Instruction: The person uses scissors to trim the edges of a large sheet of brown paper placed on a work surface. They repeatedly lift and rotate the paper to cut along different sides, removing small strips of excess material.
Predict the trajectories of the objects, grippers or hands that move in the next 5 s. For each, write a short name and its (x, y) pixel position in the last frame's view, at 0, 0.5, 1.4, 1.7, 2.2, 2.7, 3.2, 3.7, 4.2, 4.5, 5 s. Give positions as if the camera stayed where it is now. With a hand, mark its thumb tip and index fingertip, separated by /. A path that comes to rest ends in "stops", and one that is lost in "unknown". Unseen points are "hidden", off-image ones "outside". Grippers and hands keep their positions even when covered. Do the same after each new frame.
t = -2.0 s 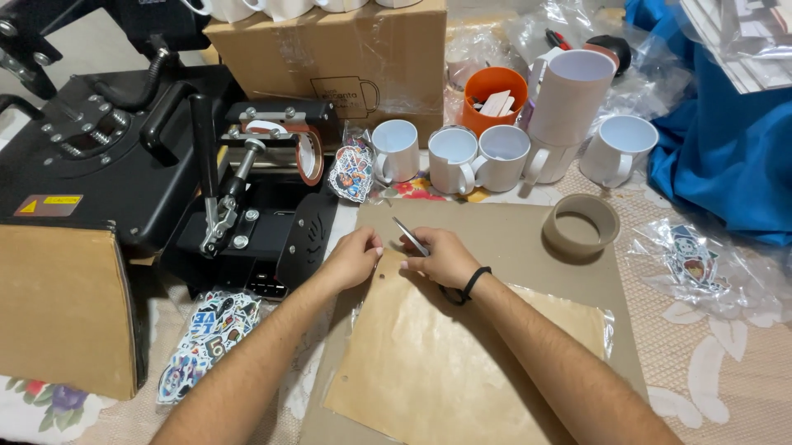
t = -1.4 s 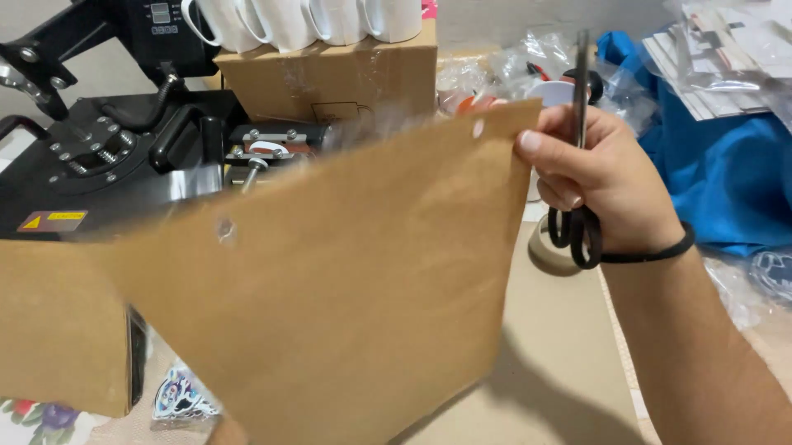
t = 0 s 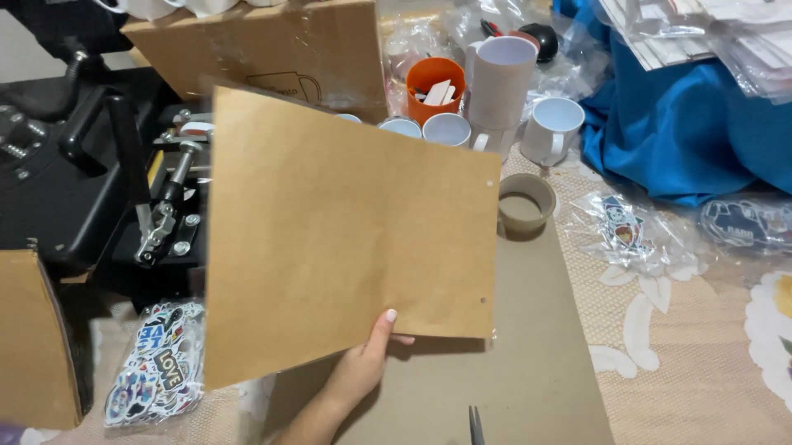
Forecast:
brown paper sheet with two holes: (353, 235) (249, 206) (227, 215) (233, 222) (249, 225) (248, 225) (246, 225) (243, 224) (244, 225) (250, 226) (273, 238)
black-handled scissors: (510, 386) (495, 393) (461, 334) (460, 344) (466, 341) (466, 339) (466, 336) (466, 331) (466, 332) (471, 336) (482, 328)
left hand: (388, 312)/(416, 344) (330, 290)/(345, 305) (318, 298)/(338, 315) (319, 304)/(341, 320) (330, 310)/(352, 330) (333, 311)/(353, 332) (331, 312)/(354, 334) (331, 310)/(351, 331) (332, 311)/(352, 334) (333, 313)/(355, 341) (348, 325)/(365, 351)

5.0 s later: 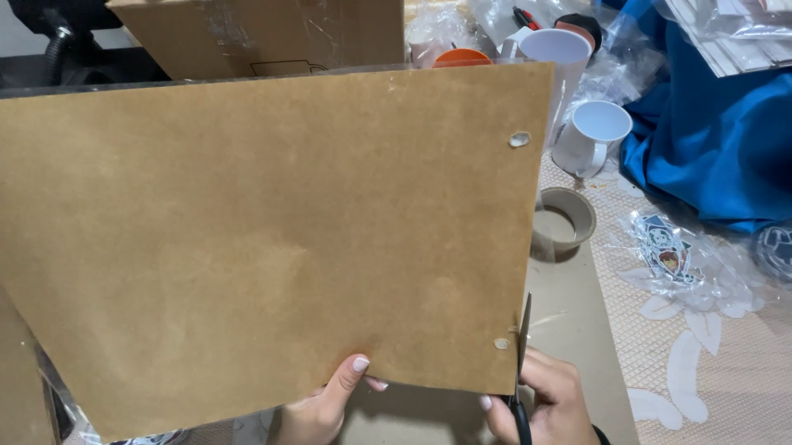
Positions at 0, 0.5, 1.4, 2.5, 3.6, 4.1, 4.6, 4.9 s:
brown paper sheet with two holes: (278, 253) (279, 255) (312, 254) (311, 268) (312, 266) (329, 277) (337, 279) (337, 279)
black-handled scissors: (517, 377) (519, 371) (528, 367) (544, 351) (541, 370) (564, 356) (571, 350) (573, 350)
left hand: (360, 356)/(377, 384) (363, 359)/(376, 387) (362, 357)/(377, 396) (372, 367)/(381, 403) (370, 367)/(378, 407) (381, 376)/(386, 409) stops
right hand: (485, 392)/(486, 383) (494, 388)/(487, 379) (477, 399)/(481, 360) (489, 380)/(503, 370) (494, 381)/(502, 378) (513, 389)/(520, 357) (519, 386)/(528, 351) (518, 376)/(534, 355)

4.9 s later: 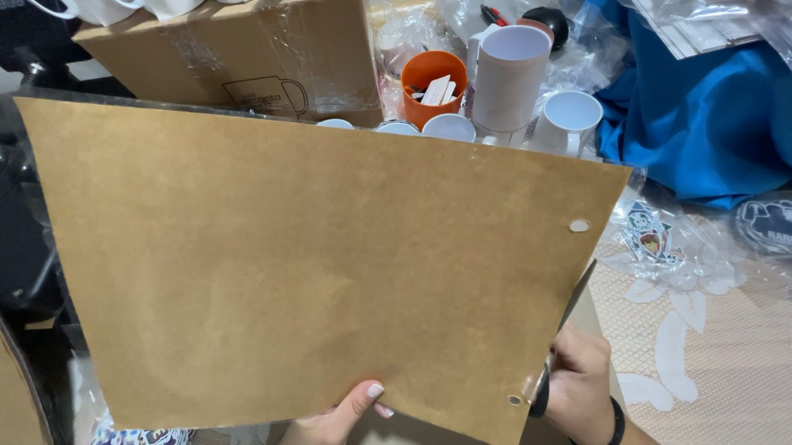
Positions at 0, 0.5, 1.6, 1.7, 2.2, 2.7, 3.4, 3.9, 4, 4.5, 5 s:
brown paper sheet with two holes: (322, 288) (327, 289) (337, 293) (334, 293) (336, 290) (336, 290) (359, 290) (359, 290) (361, 292) (357, 289) (355, 328)
black-handled scissors: (554, 339) (559, 335) (573, 328) (571, 325) (569, 323) (571, 317) (601, 310) (599, 307) (602, 307) (611, 291) (578, 320)
left hand: (375, 382)/(381, 416) (380, 385)/(383, 418) (383, 387)/(385, 420) (383, 388)/(384, 419) (385, 385)/(384, 418) (383, 385)/(383, 418) (387, 390)/(384, 422) (387, 389)/(384, 421) (387, 391)/(385, 420) (386, 389)/(384, 420) (374, 410)/(379, 400)
right hand: (502, 369)/(518, 347) (505, 355)/(525, 355) (522, 344)/(541, 346) (523, 343)/(536, 335) (520, 337)/(532, 326) (539, 335)/(558, 351) (559, 322)/(580, 347) (552, 326)/(558, 323) (547, 326)/(564, 335) (555, 321)/(564, 305) (569, 321)/(602, 337)

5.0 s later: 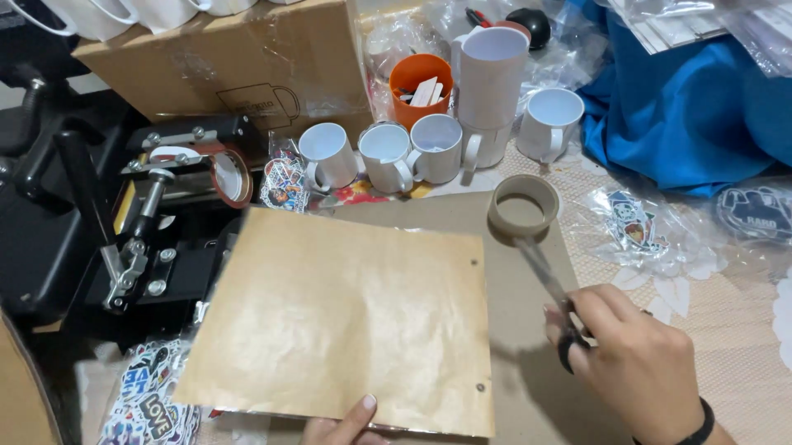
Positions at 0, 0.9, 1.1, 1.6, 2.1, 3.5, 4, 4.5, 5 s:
brown paper sheet with two holes: (353, 324) (383, 345) (383, 345) (383, 345) (383, 345) (383, 345) (383, 345) (381, 338) (387, 345)
black-handled scissors: (563, 307) (512, 316) (525, 310) (553, 317) (553, 317) (553, 317) (553, 317) (548, 318) (563, 318)
thin strip of clear tape: hidden (411, 326) (379, 334) (388, 330) hidden (455, 391) (671, 306) hidden hidden
left hand: (372, 401)/(377, 392) (409, 335)/(411, 326) (366, 330)/(379, 317) (370, 306)/(388, 331) (475, 341)/(485, 281) (456, 415)/(396, 297) outside/(387, 419) (257, 385)/(230, 357) (260, 362)/(263, 350)
right hand: (556, 307)/(587, 322) (546, 313)/(521, 284) (499, 348)/(509, 310) (555, 356)/(583, 326) (492, 276)/(428, 264) (452, 389)/(446, 377) (683, 317)/(678, 290) (552, 333)/(564, 323) (573, 354)/(572, 321)

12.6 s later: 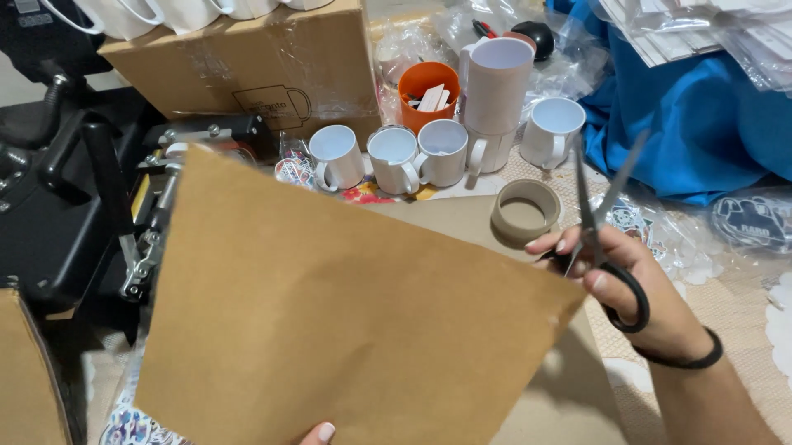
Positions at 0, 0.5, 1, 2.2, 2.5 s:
brown paper sheet with two holes: (346, 334) (389, 340) (386, 323) (249, 202) (200, 191)
black-handled scissors: (590, 237) (526, 248) (506, 249) (492, 327) (460, 397)
right hand: (579, 279)/(559, 251) (491, 284)/(519, 262) (473, 264)/(498, 253) (467, 367)/(471, 328) (423, 444)/(455, 405)

